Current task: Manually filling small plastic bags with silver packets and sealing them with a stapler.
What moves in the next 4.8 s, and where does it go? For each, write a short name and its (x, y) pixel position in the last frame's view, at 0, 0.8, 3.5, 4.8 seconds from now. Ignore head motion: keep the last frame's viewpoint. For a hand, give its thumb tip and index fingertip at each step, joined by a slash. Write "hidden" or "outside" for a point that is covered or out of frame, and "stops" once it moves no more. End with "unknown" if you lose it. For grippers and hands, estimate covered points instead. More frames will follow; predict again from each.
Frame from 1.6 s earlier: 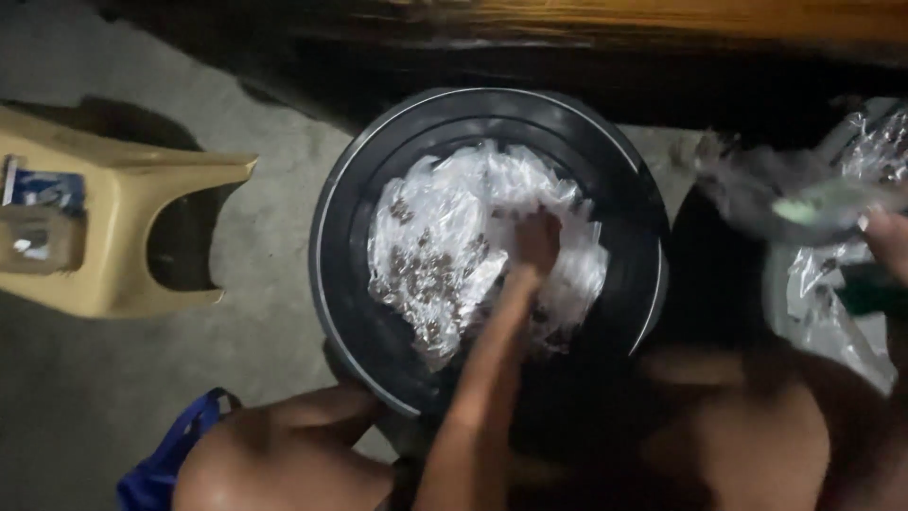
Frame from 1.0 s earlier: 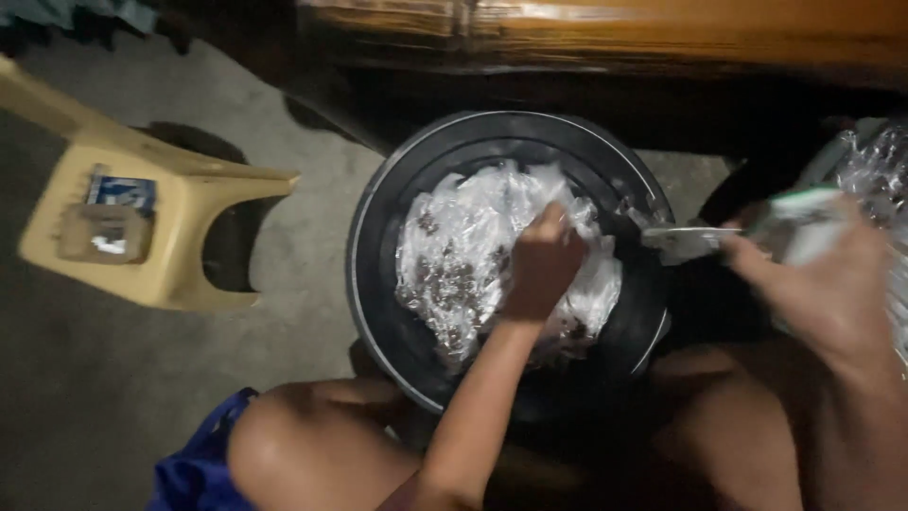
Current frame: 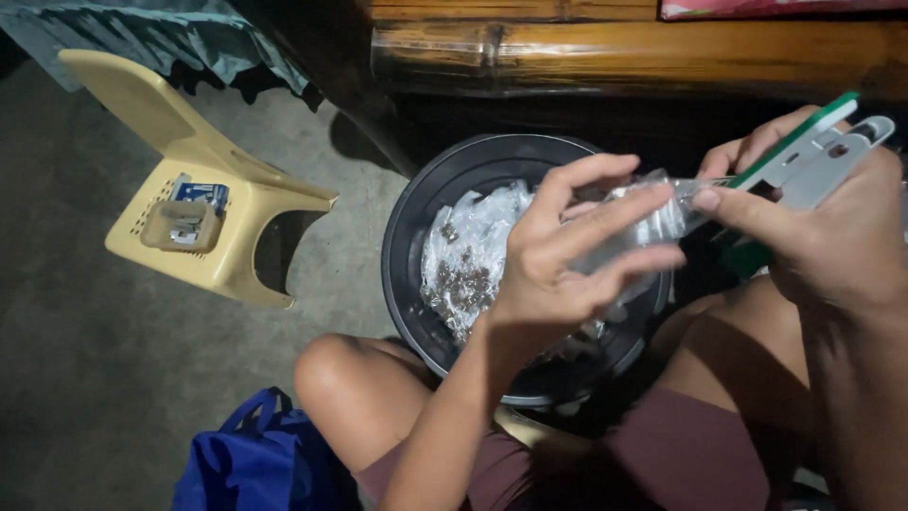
green and white stapler: (802, 163) (708, 162) (767, 295) (772, 193)
clear plastic bags with label: (638, 227) (637, 241) (707, 246) (656, 194)
left hand: (671, 263)/(658, 196) (637, 223)/(642, 210) (486, 225)/(482, 224) (669, 201)/(670, 122)
right hand: (693, 197)/(746, 165) (714, 109)/(697, 147) (749, 243)/(752, 245) (678, 198)/(740, 166)

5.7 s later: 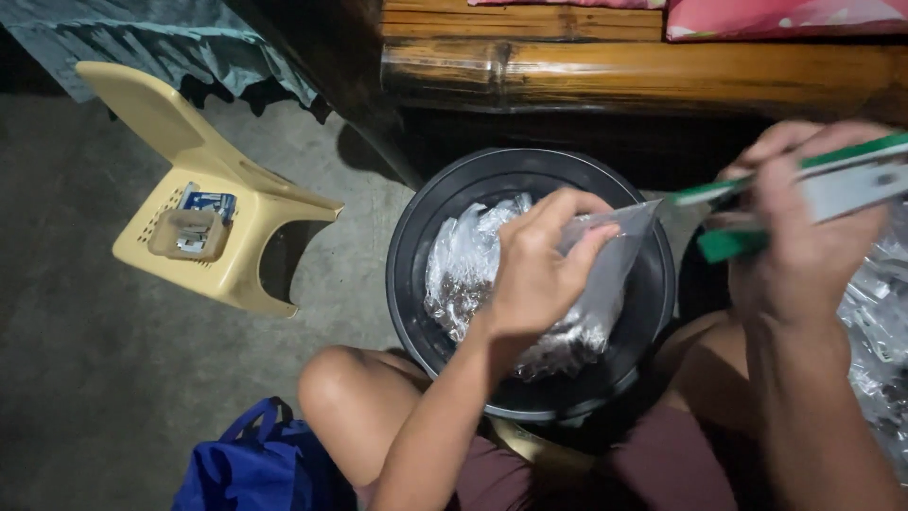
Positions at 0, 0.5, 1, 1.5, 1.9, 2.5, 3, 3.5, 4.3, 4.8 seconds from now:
green and white stapler: (809, 192) (711, 152) (699, 164) (700, 176) (665, 178) (685, 230) (686, 241) (672, 238) (648, 283) (679, 287)
clear plastic bags with label: (610, 263) (621, 266) (616, 262) (610, 260) (615, 270) (586, 255) (594, 247) (593, 257) (580, 246) (602, 265)
left hand: (615, 227)/(608, 218) (621, 231)/(628, 221) (607, 236)/(599, 234) (596, 234)/(594, 234) (617, 239)/(613, 234) (568, 233)/(553, 220) (631, 294)/(550, 208) (583, 256)/(564, 238) (594, 269)/(534, 193) (644, 316)/(592, 185)
right hand: (756, 167)/(798, 159) (688, 112)/(706, 162) (687, 125)/(685, 160) (711, 133)/(684, 154) (654, 139)/(658, 181) (642, 229)/(656, 225) (626, 242)/(661, 229) (636, 246)/(662, 229) (609, 276)/(621, 268) (641, 286)/(640, 276)

